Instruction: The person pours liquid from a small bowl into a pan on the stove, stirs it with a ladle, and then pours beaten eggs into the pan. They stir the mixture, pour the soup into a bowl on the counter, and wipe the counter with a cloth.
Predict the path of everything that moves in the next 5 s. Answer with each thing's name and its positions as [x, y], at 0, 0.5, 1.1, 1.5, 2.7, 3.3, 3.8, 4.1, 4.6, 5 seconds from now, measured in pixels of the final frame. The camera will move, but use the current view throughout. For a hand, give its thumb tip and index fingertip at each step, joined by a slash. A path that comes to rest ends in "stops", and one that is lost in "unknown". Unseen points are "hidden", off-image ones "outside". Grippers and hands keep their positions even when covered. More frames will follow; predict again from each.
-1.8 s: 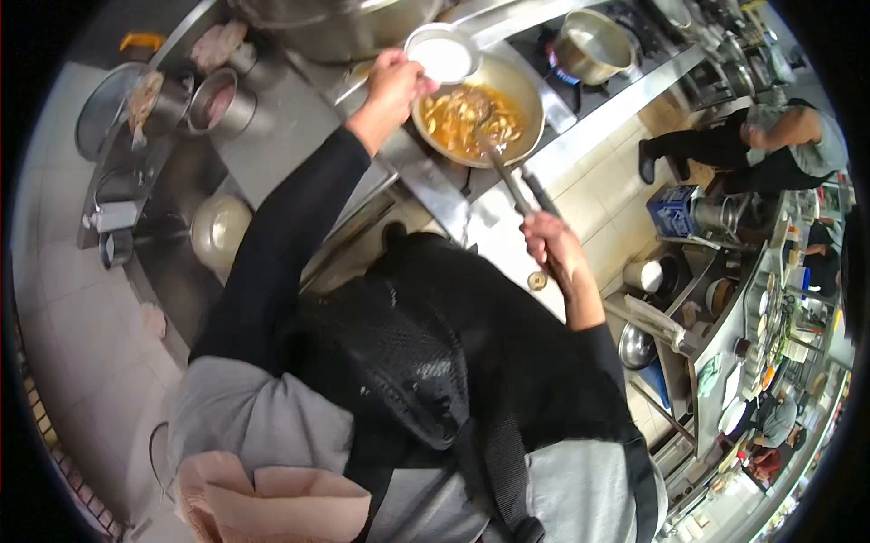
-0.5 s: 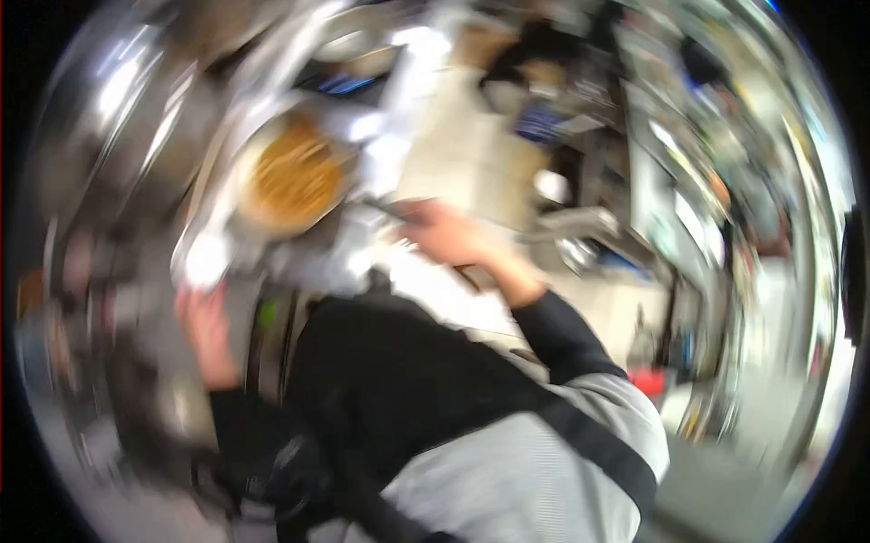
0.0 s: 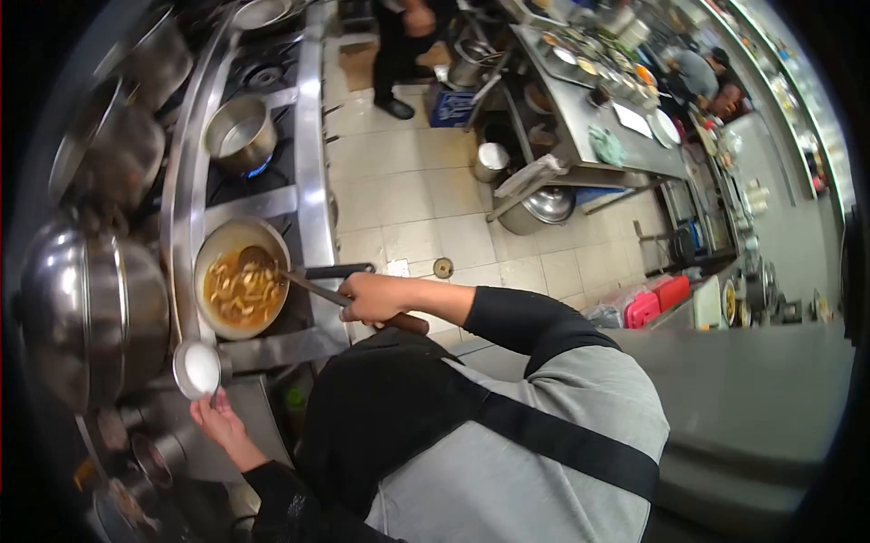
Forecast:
small metal bowl of white liquid: [198, 369] [201, 373] [182, 338] [184, 305] [207, 399] [207, 389] [201, 385] [201, 387] [202, 394] [204, 398]
long-handled metal ladle: [302, 282] [263, 275] [270, 316] [275, 279] [256, 259] [279, 314] [277, 290] [290, 303] [263, 278] [257, 281]
left hand: [205, 389]/[197, 389] [205, 391]/[198, 397] [182, 354]/[174, 361] [183, 318]/[174, 322] [215, 417]/[211, 426] [215, 411]/[207, 415] [209, 407]/[202, 411] [209, 407]/[204, 414] [211, 414]/[208, 423] [213, 418]/[210, 427]
right hand: [347, 311]/[348, 306] [322, 299]/[321, 295] [317, 322]/[320, 323] [345, 300]/[336, 289] [321, 281]/[317, 273] [317, 318]/[322, 322] [373, 301]/[358, 282] [371, 306]/[362, 292] [331, 284]/[323, 268] [310, 283]/[314, 284]

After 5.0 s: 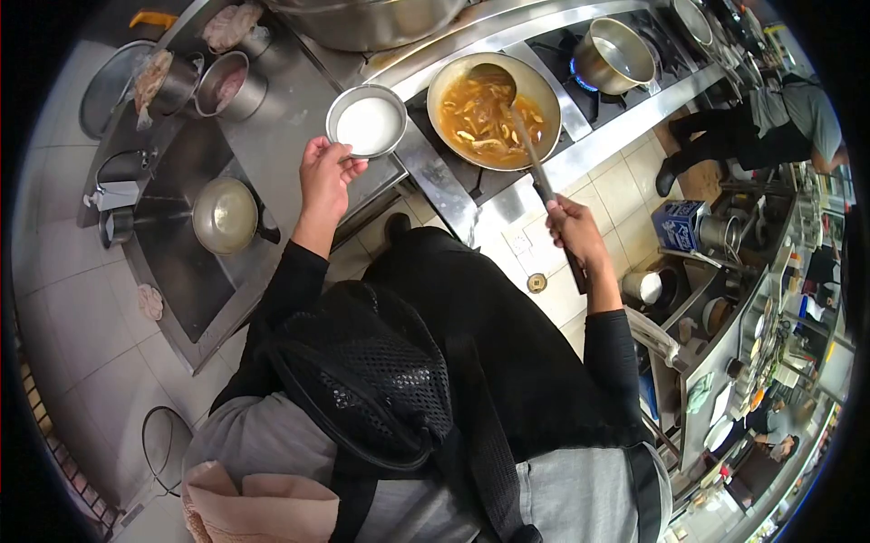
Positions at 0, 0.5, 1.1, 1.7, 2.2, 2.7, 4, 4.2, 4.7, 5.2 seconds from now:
small metal bowl of white liquid: [367, 122] [365, 122] [407, 84] [468, 65] [453, 65] [385, 114] [384, 124] [375, 126] [368, 128] [377, 122]
long-handled metal ladle: [525, 140] [552, 157] [519, 147] [575, 160] [516, 144] [567, 154] [561, 159] [531, 183] [588, 171] [521, 192]
left hand: [347, 142]/[332, 141] [346, 140]/[331, 139] [385, 96]/[370, 90] [454, 68]/[441, 61] [432, 74]/[418, 66] [366, 133]/[352, 124] [362, 142]/[347, 140] [357, 145]/[342, 140] [351, 147]/[337, 137] [357, 142]/[343, 139]
right hand: [551, 201]/[547, 203] [563, 239]/[561, 231] [526, 212]/[532, 220] [579, 249]/[580, 255] [526, 215]/[529, 220] [576, 229]/[575, 239] [570, 230]/[579, 223] [555, 238]/[555, 249] [584, 240]/[593, 230] [541, 224]/[529, 224]

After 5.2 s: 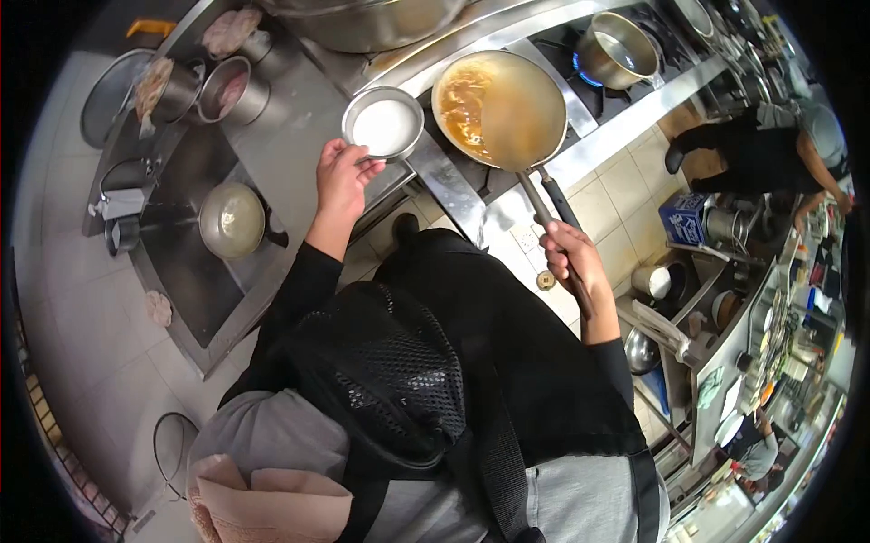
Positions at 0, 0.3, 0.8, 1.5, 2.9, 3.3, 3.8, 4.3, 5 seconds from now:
small metal bowl of white liquid: [383, 124] [386, 123] [412, 100] [450, 72] [768, 246] [778, 259] [790, 271] [799, 271] [785, 281]
long-handled metal ladle: [530, 190] [561, 167] [564, 163] [595, 175] hidden hidden hidden hidden hidden
left hand: [364, 144]/[349, 141] [368, 142]/[352, 140] [386, 114]/[370, 112] [423, 84]/[409, 75] [753, 231]/[754, 220] [772, 248]/[773, 240] [786, 261]/[788, 254] [797, 263]/[798, 257] [784, 272]/[784, 271]
right hand: [551, 222]/[539, 222] [583, 233]/[575, 236] [567, 205]/[568, 187] [604, 241]/[600, 233] [694, 353]/[691, 350] [708, 374]/[708, 383] [704, 355]/[715, 378] stops

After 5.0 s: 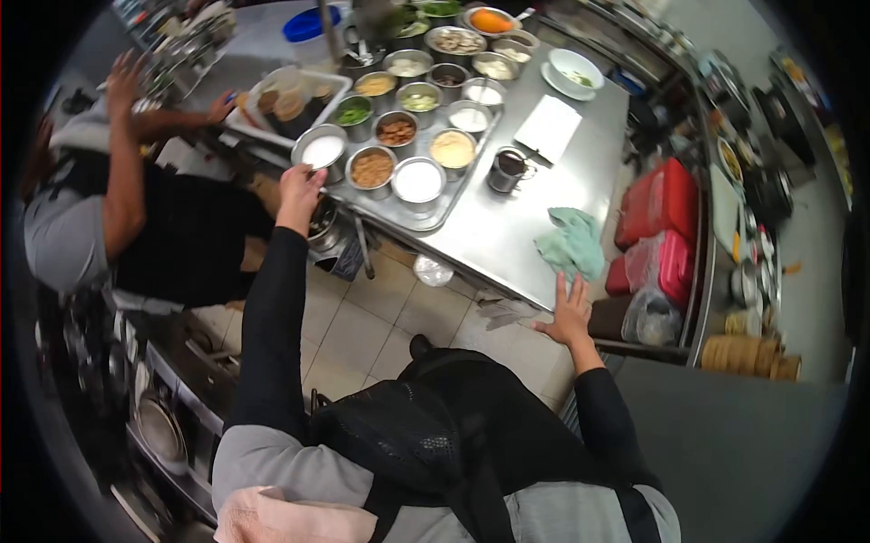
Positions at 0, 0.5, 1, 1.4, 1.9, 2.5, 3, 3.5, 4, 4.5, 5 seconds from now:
white paper bowl of beaten egg with utensil: hidden hidden [515, 23] [515, 23] [515, 23] [515, 23] [515, 23] [515, 23] [515, 23] [505, 24] [556, 8]
green cloth: [571, 244] [571, 244] [571, 244] [585, 230] [639, 207] [639, 207] [583, 220] [548, 226] stops
left hand: [309, 162]/[307, 160] [320, 160]/[315, 161] [465, 270]/[448, 261] [603, 257]/[591, 238] [713, 171]/[706, 158] [687, 128]/[668, 117] [592, 216]/[576, 215] [626, 283]/[617, 288] [646, 310]/[642, 318] [627, 209]/[619, 217] [619, 132]/[606, 134]
right hand: [535, 325]/[565, 270] [538, 327]/[566, 270] [606, 316]/[601, 293] [653, 330]/[653, 326] [718, 181]/[708, 169] [715, 125]/[697, 112] [658, 171]/[647, 162] [642, 121]/[632, 111] [595, 45]/[594, 45] [511, 22]/[508, 27] [558, 1]/[557, 6]

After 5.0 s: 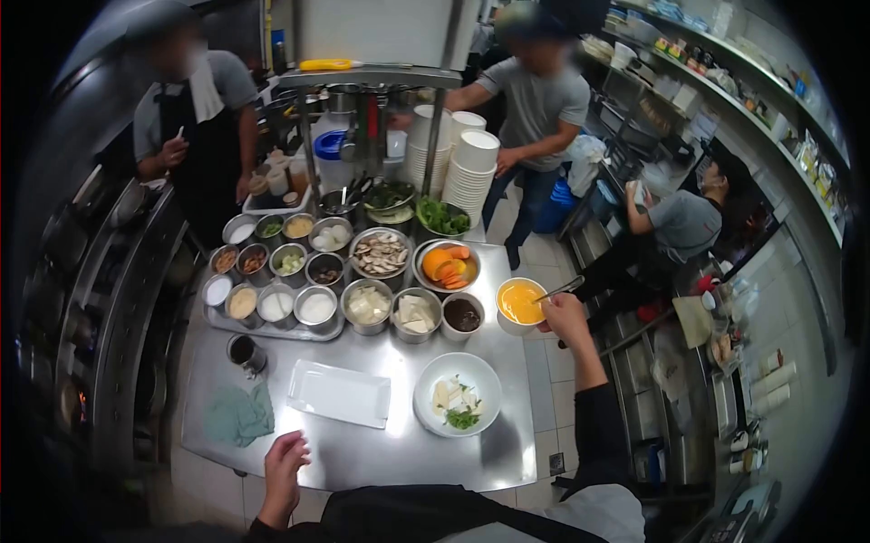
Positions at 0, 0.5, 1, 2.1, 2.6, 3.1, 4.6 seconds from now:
white paper bowl of beaten egg with utensil: [522, 304] [241, 437] [110, 431] [52, 369] [47, 374] [47, 375] [46, 364]
left hand: [297, 444]/[297, 431] [197, 460]/[231, 432] [102, 442]/[114, 432] [62, 437]/[65, 441] unknown
right hand: [545, 300]/[543, 307] [282, 411]/[282, 410] [104, 412]/[115, 416] [45, 360]/[53, 361] [39, 366]/[46, 363] [38, 367]/[46, 365] [38, 358]/[46, 355]

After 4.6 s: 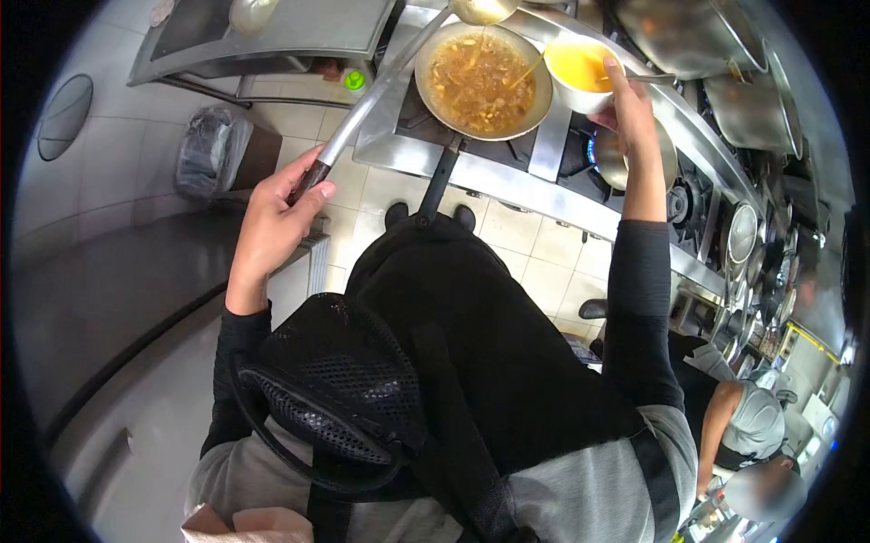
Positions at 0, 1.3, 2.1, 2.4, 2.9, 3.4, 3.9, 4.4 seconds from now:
long-handled metal ladle: [390, 75] [414, 64] [450, 103] [457, 116] [449, 149] [449, 149] hidden hidden
white paper bowl of beaten egg with utensil: [583, 72] [585, 79] [588, 80] [609, 116] [596, 336] [515, 462] [502, 485] [486, 508]
left hand: [332, 183]/[326, 146] [343, 177]/[340, 147] [382, 197]/[382, 162] [374, 198]/[379, 165] [399, 93]/[393, 67] [530, 437]/[523, 429] [507, 481]/[508, 468] [494, 506]/[494, 497]
right hand: [607, 56]/[605, 77] [610, 63]/[610, 81] [628, 79]/[597, 77] [648, 124]/[622, 114] [620, 363]/[596, 332] [527, 484]/[516, 458] [494, 508]/[492, 490] [474, 520]/[467, 515]

